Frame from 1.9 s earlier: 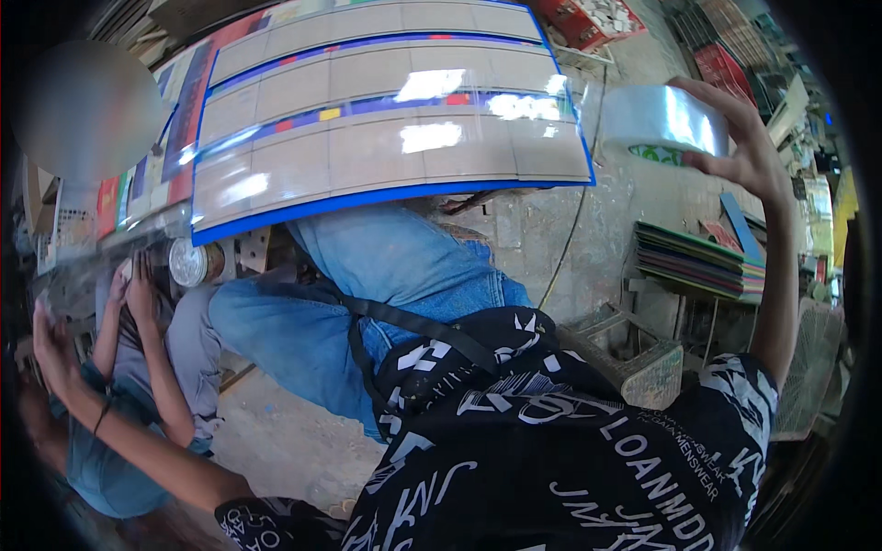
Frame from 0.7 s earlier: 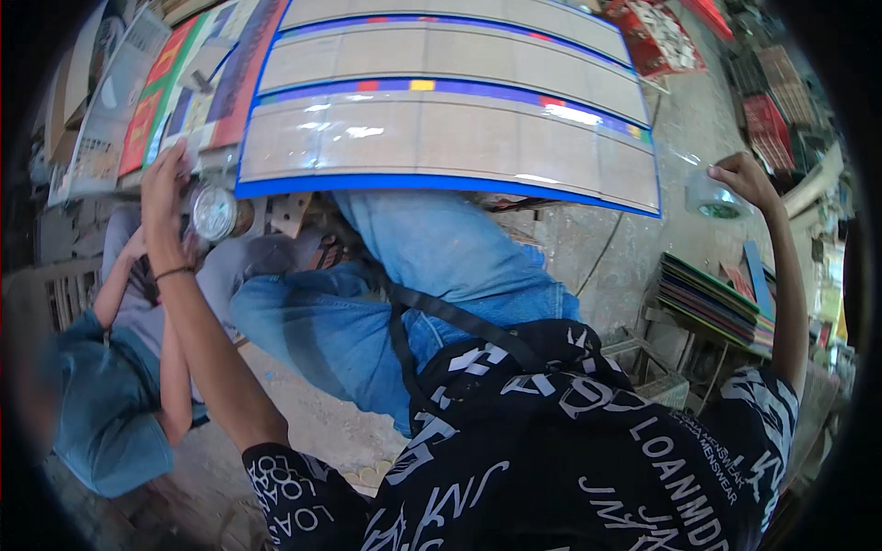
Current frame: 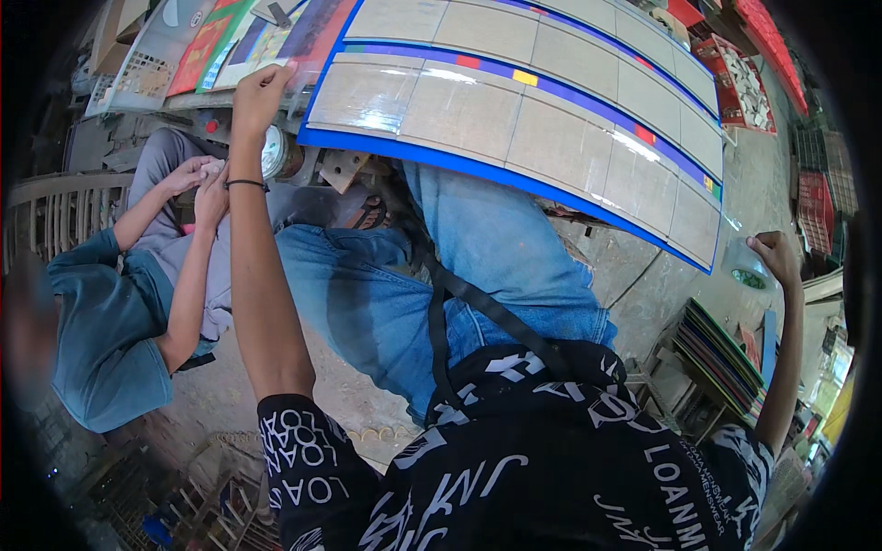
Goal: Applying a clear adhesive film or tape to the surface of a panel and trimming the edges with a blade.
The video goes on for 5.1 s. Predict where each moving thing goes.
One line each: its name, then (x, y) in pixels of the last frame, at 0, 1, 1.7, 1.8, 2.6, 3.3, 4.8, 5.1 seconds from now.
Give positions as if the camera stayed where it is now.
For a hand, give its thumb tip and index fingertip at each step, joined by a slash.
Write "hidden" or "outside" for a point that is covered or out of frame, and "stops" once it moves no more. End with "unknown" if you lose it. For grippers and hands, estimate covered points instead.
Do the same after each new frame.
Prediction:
roll of clear tape: (750, 266) (742, 260) (741, 260) (740, 260) (739, 264) (738, 264) (734, 264) (729, 260)
right hand: (748, 239)/(763, 253) (739, 234)/(750, 247) (734, 232)/(752, 248) (733, 231)/(751, 247) (727, 231)/(749, 250) (724, 229)/(744, 249) (729, 234)/(746, 250) (720, 228)/(737, 245)

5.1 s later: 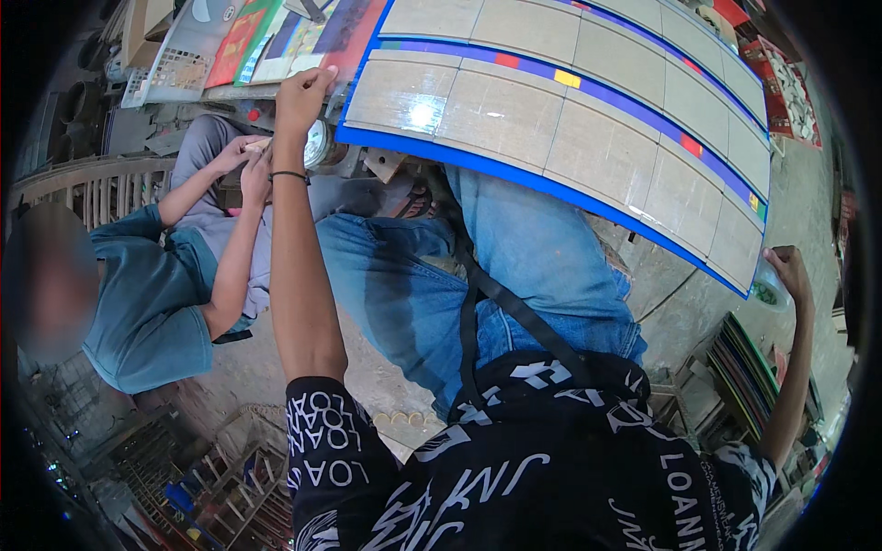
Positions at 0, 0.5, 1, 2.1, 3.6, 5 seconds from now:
left hand: (334, 69)/(330, 83) (324, 64)/(318, 77) (328, 66)/(324, 82) (329, 71)/(325, 79) (318, 73)/(322, 58) (254, 11)/(270, 16)
right hand: (764, 250)/(779, 270) (764, 252)/(775, 270) (763, 253)/(771, 270) (762, 252)/(767, 265) (759, 249)/(766, 265) (757, 251)/(761, 259)

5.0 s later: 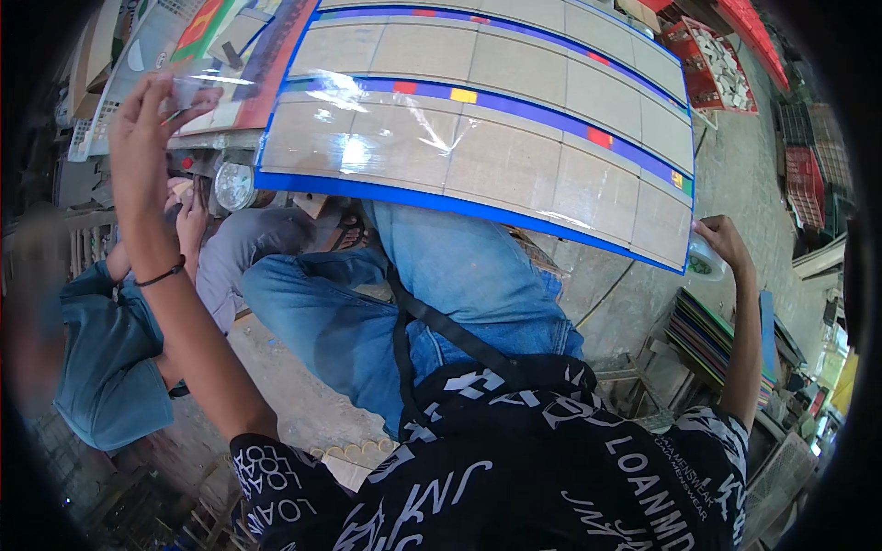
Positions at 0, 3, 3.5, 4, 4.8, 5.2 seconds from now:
roll of clear tape: (704, 259) (675, 245) (662, 248) (654, 238) stops
left hand: (170, 76)/(184, 79) (182, 187)/(202, 170) unknown
right hand: (692, 224)/(699, 231) (676, 215)/(671, 219) (666, 222)/(656, 223) (655, 209)/(642, 213) (650, 204)/(639, 209) (651, 211)/(643, 217)

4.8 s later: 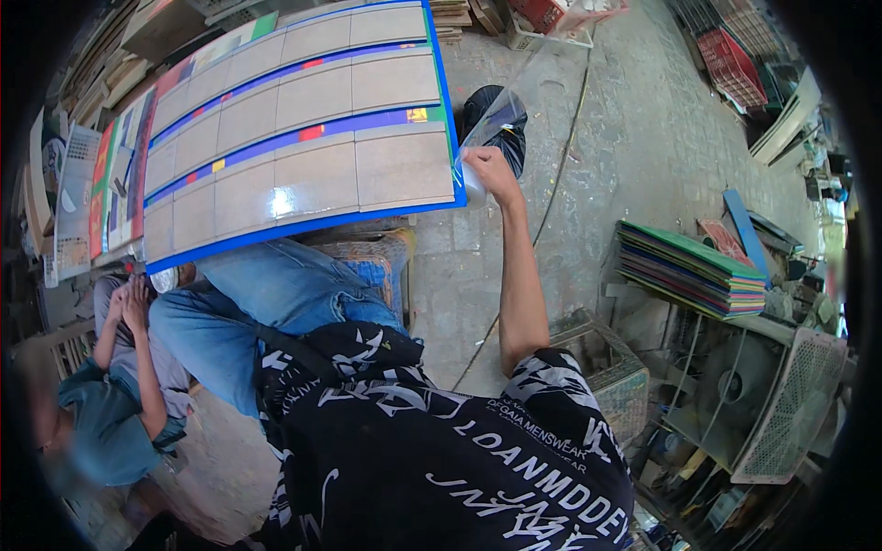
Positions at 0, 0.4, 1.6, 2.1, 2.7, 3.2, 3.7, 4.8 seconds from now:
roll of clear tape: (474, 178) (478, 183) (494, 173) (505, 188) (568, 165) (553, 161) (556, 163) (563, 168)
right hand: (453, 152)/(454, 161) (466, 157)/(465, 168) (476, 151)/(462, 151) (514, 166)/(508, 171) (567, 139)/(577, 146) (538, 133)/(559, 140) (540, 135)/(561, 143) (544, 140)/(568, 149)

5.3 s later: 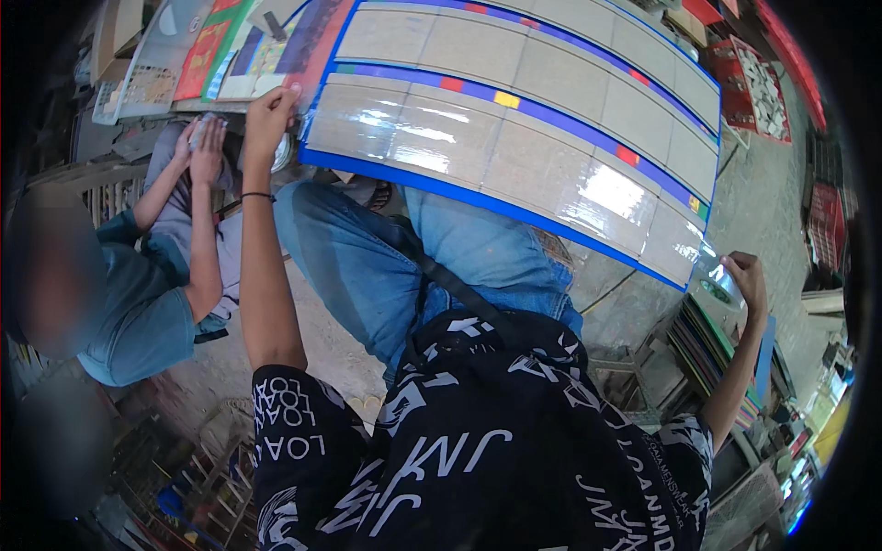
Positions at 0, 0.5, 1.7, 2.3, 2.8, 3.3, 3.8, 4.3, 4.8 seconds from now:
roll of clear tape: (718, 284) (720, 283) (717, 283) (715, 285) (708, 281) (702, 272) (700, 270) (700, 271) hidden
left hand: (299, 87)/(300, 104) (294, 87)/(293, 106) (282, 88)/(284, 104) (308, 85)/(306, 98) (309, 88)/(302, 100) (311, 89)/(300, 100) (312, 87)/(295, 97) (339, 103)/(337, 96) (380, 129)/(380, 115)
right hand: (722, 258)/(729, 270) (719, 256)/(725, 268) (710, 253)/(716, 264) (716, 254)/(723, 269) (706, 247)/(710, 261) (703, 244)/(700, 256) (702, 237)/(700, 252) stops

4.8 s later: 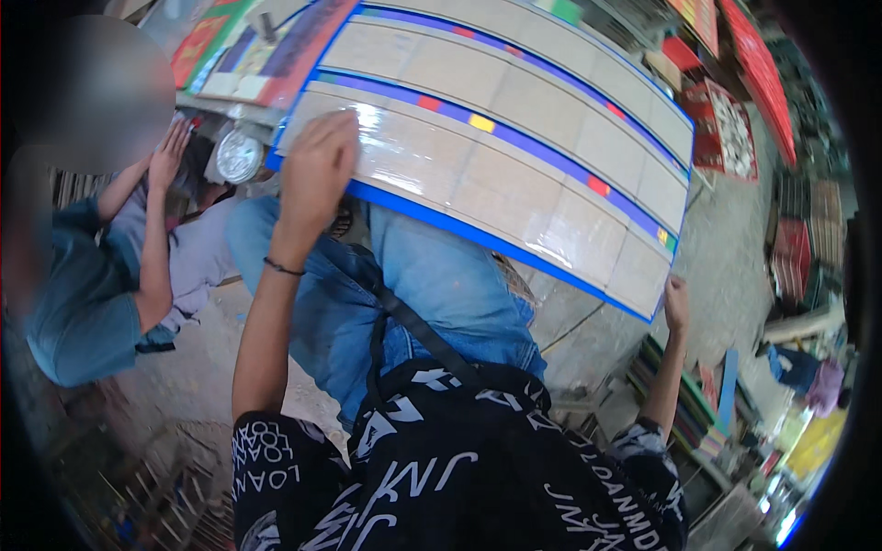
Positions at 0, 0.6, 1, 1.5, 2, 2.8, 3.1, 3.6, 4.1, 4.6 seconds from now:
grey metal cutter blade: (269, 28) (269, 28) (269, 28) (269, 28) (269, 28) (269, 28) (269, 28) (269, 28) (291, 9) (350, 74)
left hand: (351, 141)/(354, 126) (559, 237)/(576, 221) (459, 187)/(475, 157) (408, 157)/(409, 122) (362, 143)/(345, 109) (321, 142)/(324, 128) (328, 143)/(325, 131) (329, 144)/(325, 131) (335, 142)/(329, 126) (337, 142)/(333, 120)
right hand: (663, 275)/(658, 287) (661, 278)/(653, 288) (669, 261)/(642, 265) (694, 277)/(689, 276) (645, 267)/(646, 266) (402, 141)/(399, 133) (329, 120)/(325, 112) (282, 31)/(299, 19) (303, 25)/(309, 18) (366, 102)/(355, 106)

